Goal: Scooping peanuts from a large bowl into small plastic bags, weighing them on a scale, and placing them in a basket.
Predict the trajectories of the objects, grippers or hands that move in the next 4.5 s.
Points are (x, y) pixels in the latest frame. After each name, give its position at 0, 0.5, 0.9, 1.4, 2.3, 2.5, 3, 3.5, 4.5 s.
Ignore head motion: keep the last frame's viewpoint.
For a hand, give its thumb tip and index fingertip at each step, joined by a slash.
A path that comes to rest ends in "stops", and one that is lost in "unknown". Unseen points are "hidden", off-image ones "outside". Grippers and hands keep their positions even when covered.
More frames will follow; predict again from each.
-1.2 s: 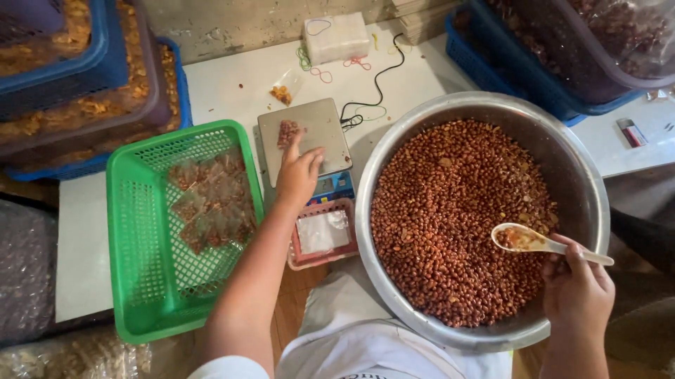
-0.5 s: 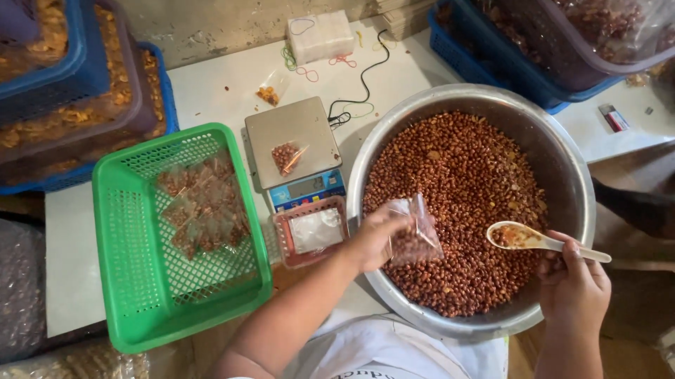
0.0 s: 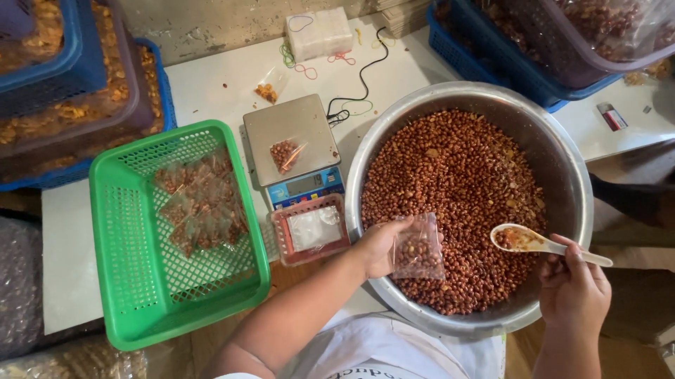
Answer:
white plastic spoon: (538, 242) (542, 248) (544, 234) (524, 234) (484, 232) (484, 230) (475, 220) (515, 229) (529, 243)
small plastic bag of peanuts: (286, 155) (295, 151) (284, 169) (166, 242) (172, 244) stops
small plastic bag of peanuts: (417, 248) (329, 180) (273, 137) (273, 137) (273, 137) (273, 137) (273, 137) (273, 137) (422, 241)
small clear plastic bag: hidden hidden hidden hidden (325, 219) (353, 227) (432, 232) (381, 203) (282, 148)
left hand: (413, 220)/(427, 228) (296, 137)/(295, 129) (258, 166)/(260, 164) (205, 252)/(177, 229) (313, 213)/(320, 211) (359, 207)/(361, 212) (437, 251)/(437, 227) (297, 171)/(303, 165) (421, 230)/(432, 214)

